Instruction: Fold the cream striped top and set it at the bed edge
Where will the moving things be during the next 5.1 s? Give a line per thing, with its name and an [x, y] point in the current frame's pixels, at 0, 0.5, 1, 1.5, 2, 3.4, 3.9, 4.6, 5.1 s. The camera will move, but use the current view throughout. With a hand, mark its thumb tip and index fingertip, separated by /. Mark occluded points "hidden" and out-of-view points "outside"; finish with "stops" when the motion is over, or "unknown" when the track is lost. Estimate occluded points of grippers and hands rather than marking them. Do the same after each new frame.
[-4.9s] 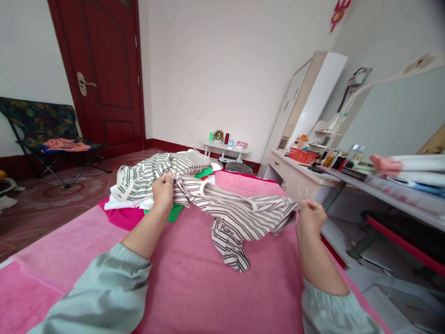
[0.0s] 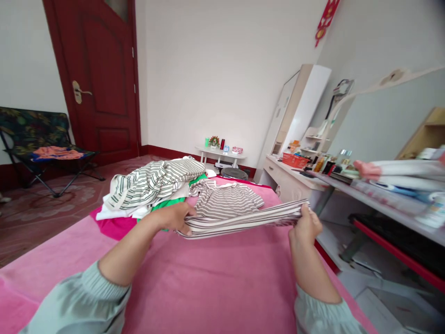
cream top with dark brown stripes: [231, 209] [230, 232] [228, 261] [230, 245] [229, 240] [231, 232] [229, 234] [228, 240] [226, 253]
right hand: [304, 202]/[303, 207] [323, 272]/[317, 272] [329, 321]/[307, 307] [271, 212]/[278, 208] [259, 201]/[257, 203] [253, 197]/[256, 194] [255, 197]/[256, 192] [245, 205]/[251, 201] [249, 222]/[255, 215]

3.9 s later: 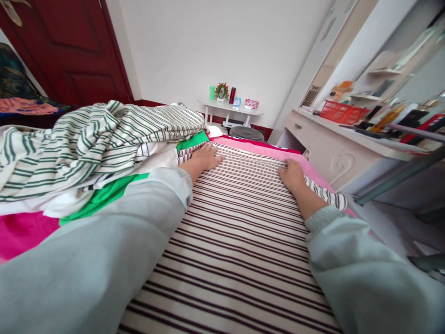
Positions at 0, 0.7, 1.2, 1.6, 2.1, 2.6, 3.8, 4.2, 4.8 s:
cream top with dark brown stripes: [238, 218] [237, 237] [234, 260] [240, 262] [247, 254] [239, 262] [225, 244] [229, 235] [248, 256]
left hand: [224, 157]/[217, 147] [223, 186]/[222, 177] [215, 206]/[211, 185] [215, 205]/[211, 185] unknown
right hand: [281, 168]/[282, 161] [270, 184]/[279, 176] [275, 215]/[284, 201] [303, 213]/[302, 208] [342, 216]/[332, 208] [291, 207]/[300, 196] [247, 209]/[248, 198] stops

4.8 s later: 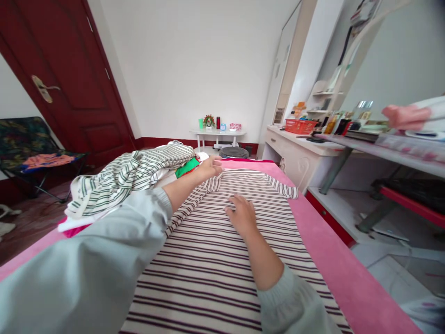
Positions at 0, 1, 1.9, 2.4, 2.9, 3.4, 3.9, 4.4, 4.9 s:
cream top with dark brown stripes: [226, 232] [214, 231] [233, 224] [236, 221] [236, 219] [237, 217] [241, 226] stops
left hand: [220, 168]/[219, 160] [114, 290]/[110, 281] [219, 326]/[208, 320] [219, 203]/[219, 190] [217, 201]/[213, 189] stops
right hand: [227, 207]/[228, 200] [214, 183]/[215, 182] [230, 175]/[231, 174] [227, 180]/[227, 176] [220, 172]/[221, 170] [218, 172]/[217, 168] [207, 176]/[210, 172] [225, 196]/[227, 186] [234, 289]/[216, 264]

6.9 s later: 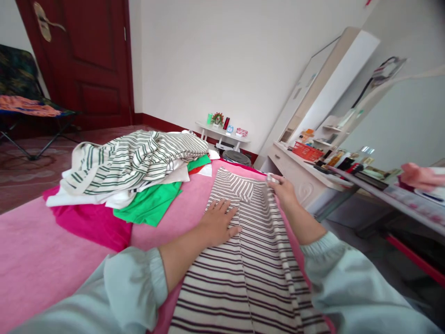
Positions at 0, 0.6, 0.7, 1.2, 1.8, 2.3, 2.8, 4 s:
cream top with dark brown stripes: [245, 237] [242, 259] [243, 261] [236, 249] [238, 227] [235, 226] [233, 224] [244, 261]
left hand: [242, 227]/[239, 208] [234, 224]/[238, 208] [234, 224]/[237, 208] [233, 210]/[235, 203] [233, 213]/[234, 213] [231, 214]/[234, 213] [231, 214]/[235, 213] [233, 234]/[251, 232]
right hand: [269, 183]/[273, 177] [298, 328]/[310, 326] [297, 327]/outside [248, 225]/[249, 227] [236, 189]/[233, 185] [229, 182]/[231, 180] [241, 172]/[239, 172] [258, 230]/[252, 225]

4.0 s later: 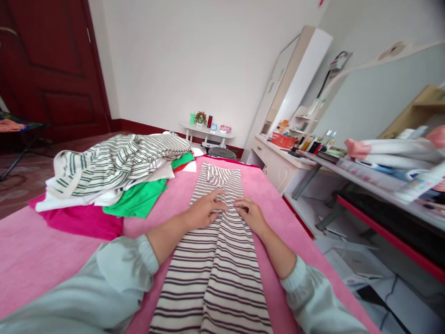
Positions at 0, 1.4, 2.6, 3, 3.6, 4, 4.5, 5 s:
cream top with dark brown stripes: [218, 232] [218, 232] [217, 231] [218, 196] stops
left hand: [216, 214]/[230, 210] [224, 281]/[227, 275] [168, 321]/[185, 331] [202, 178]/[200, 176] [200, 181]/[207, 173] [206, 182]/[210, 174] [230, 208]/[227, 190] [231, 207]/[227, 191]
right hand: [237, 209]/[233, 205] [236, 219]/[232, 219] unknown

